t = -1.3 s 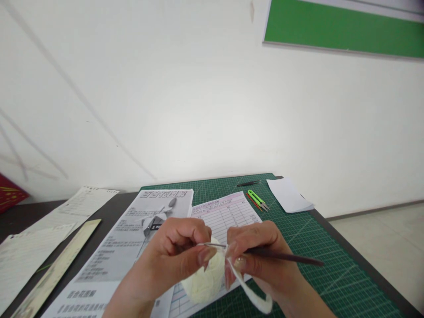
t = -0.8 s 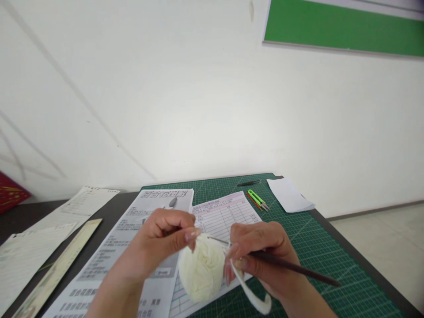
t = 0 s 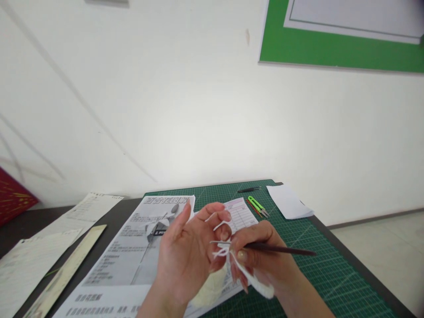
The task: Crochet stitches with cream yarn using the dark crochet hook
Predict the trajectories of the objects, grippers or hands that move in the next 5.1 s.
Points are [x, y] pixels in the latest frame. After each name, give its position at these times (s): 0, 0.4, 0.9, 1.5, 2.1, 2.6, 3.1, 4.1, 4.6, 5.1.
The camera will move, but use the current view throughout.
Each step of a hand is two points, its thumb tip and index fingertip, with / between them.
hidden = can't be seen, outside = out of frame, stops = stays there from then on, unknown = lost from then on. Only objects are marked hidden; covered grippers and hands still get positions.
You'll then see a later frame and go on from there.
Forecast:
dark-handled crochet hook: [265, 247] [263, 249] [265, 255] [259, 257] [261, 229] [252, 222] [248, 231] [256, 240] [257, 239] [257, 256]
cream yarn crochet piece: [229, 253] [233, 255] [231, 256] [227, 246] [224, 240] [223, 236] [225, 235] [227, 236] [230, 235] [226, 237]
left hand: [197, 202]/[223, 208] [146, 201]/[155, 198] [183, 206]/[186, 267] [227, 237]/[221, 197] [227, 231]/[213, 192] [220, 226]/[207, 195] [225, 224]/[207, 196] [217, 226]/[208, 194] [223, 231]/[213, 193] [224, 230]/[206, 199]
right hand: [238, 257]/[232, 252] [239, 263]/[233, 258] [234, 265]/[230, 260] [226, 244]/[218, 236] [241, 232]/[240, 229] [246, 218]/[240, 217] [228, 235]/[231, 226] [232, 245]/[239, 235] [235, 244]/[242, 235] [230, 249]/[233, 242]

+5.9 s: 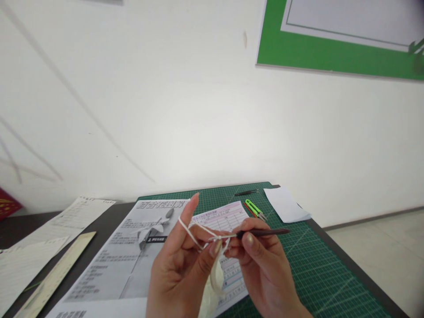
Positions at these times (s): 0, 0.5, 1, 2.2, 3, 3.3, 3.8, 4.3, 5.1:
dark-handled crochet hook: [253, 233] [262, 232] [272, 236] [278, 269] [253, 246] [255, 246] [251, 244] [257, 272] [253, 277]
left hand: [216, 237]/[194, 200] [217, 236]/[197, 198] [215, 238]/[195, 200] [221, 237]/[194, 200] [217, 235]/[194, 199] [221, 237]/[199, 203] [216, 235]/[182, 195] [214, 235]/[168, 196] unknown
right hand: [245, 236]/[244, 228] [262, 229]/[257, 230] [270, 237]/[262, 238] [263, 269]/[252, 258] [244, 248]/[244, 242] [242, 249]/[242, 242] [241, 249]/[239, 241] [233, 259]/[224, 252] [235, 267]/[226, 258]

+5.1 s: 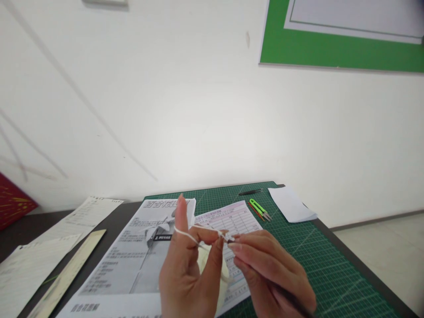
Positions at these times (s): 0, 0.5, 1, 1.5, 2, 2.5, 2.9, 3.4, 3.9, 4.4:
dark-handled crochet hook: [260, 274] [261, 256] [265, 241] [271, 240] [272, 242] [279, 248] [276, 244] [281, 249] stops
cream yarn crochet piece: [222, 247] [222, 249] [223, 252] [222, 254] [222, 262] [221, 268] [222, 268] [221, 269] [223, 275] [224, 282]
right hand: [242, 264]/[233, 255] [247, 260]/[242, 253] [259, 247]/[255, 241] [267, 245]/[264, 241] [269, 246]/[265, 242] [275, 257]/[265, 258] [271, 251]/[264, 247] [274, 261]/[265, 261] [275, 258]/[266, 256] [278, 254]/[271, 253]

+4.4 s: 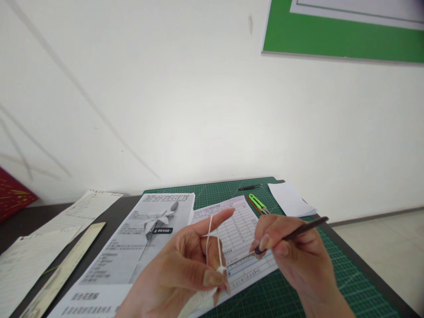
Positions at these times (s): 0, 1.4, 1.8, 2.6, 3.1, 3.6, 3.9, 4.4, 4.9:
dark-handled crochet hook: [278, 242] [256, 220] [254, 221] [253, 220] [260, 276] [254, 243] [265, 251] [263, 225] [271, 245]
cream yarn crochet piece: [221, 276] [223, 250] [222, 250] [222, 249] [224, 246] [221, 245] [222, 247] [226, 245] [225, 242]
left hand: [221, 286]/[233, 214] [230, 236]/[205, 189] [229, 234]/[202, 187] [228, 233]/[204, 188] [227, 231]/[198, 193] [223, 237]/[208, 194] [226, 235]/[198, 189] [229, 233]/[197, 189] [227, 230]/[187, 189]
right hand: [278, 249]/[270, 248] [250, 216]/[244, 219] [248, 216]/[242, 219] [249, 217]/[242, 219] [239, 254]/[231, 241] [240, 247]/[239, 241] [243, 245]/[241, 238] [251, 219]/[247, 223] [251, 242]/[249, 235]

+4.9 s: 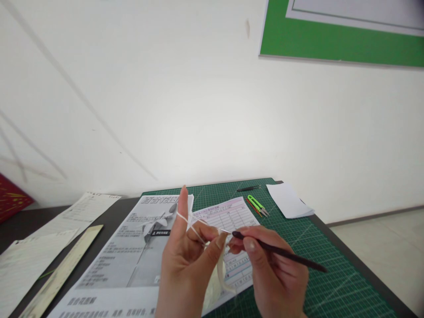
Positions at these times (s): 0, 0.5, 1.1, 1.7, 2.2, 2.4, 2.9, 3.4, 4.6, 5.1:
dark-handled crochet hook: [266, 246] [253, 223] [252, 219] [267, 223] [279, 233] [281, 236] [289, 244] [289, 246] [271, 263] [277, 235]
cream yarn crochet piece: [222, 244] [225, 247] [227, 252] [226, 254] [225, 253] [225, 252] [224, 252] [225, 251] [219, 244] [220, 252]
left hand: [224, 232]/[184, 192] [230, 233]/[197, 191] [230, 241]/[204, 193] [228, 238]/[199, 192] [227, 238]/[198, 193] [227, 238]/[198, 193] [227, 237]/[198, 193] [227, 236]/[198, 192] [219, 229]/[185, 188] [222, 240]/[199, 192]
right hand: [247, 243]/[245, 237] [252, 218]/[246, 221] [252, 212]/[247, 221] [264, 218]/[258, 225] [270, 233]/[262, 236] [270, 237]/[262, 239] [269, 246]/[260, 244] [264, 247]/[258, 244] [245, 259]/[239, 253] [268, 237]/[260, 237]

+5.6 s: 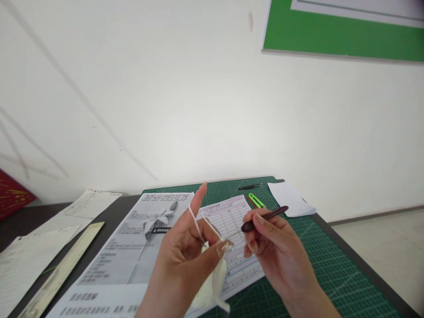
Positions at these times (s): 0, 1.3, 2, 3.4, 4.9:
dark-handled crochet hook: [257, 221] [258, 241] [262, 227] [249, 223] [277, 227]
left hand: [226, 235]/[203, 188] [224, 234]/[209, 193] [221, 243]/[207, 193] [239, 245]/[230, 212] [236, 245]/[225, 201]
right hand: [254, 214]/[249, 220] [244, 241]/[243, 237] [261, 226]/[257, 224] [247, 219]/[240, 221] [272, 227]/[264, 233]

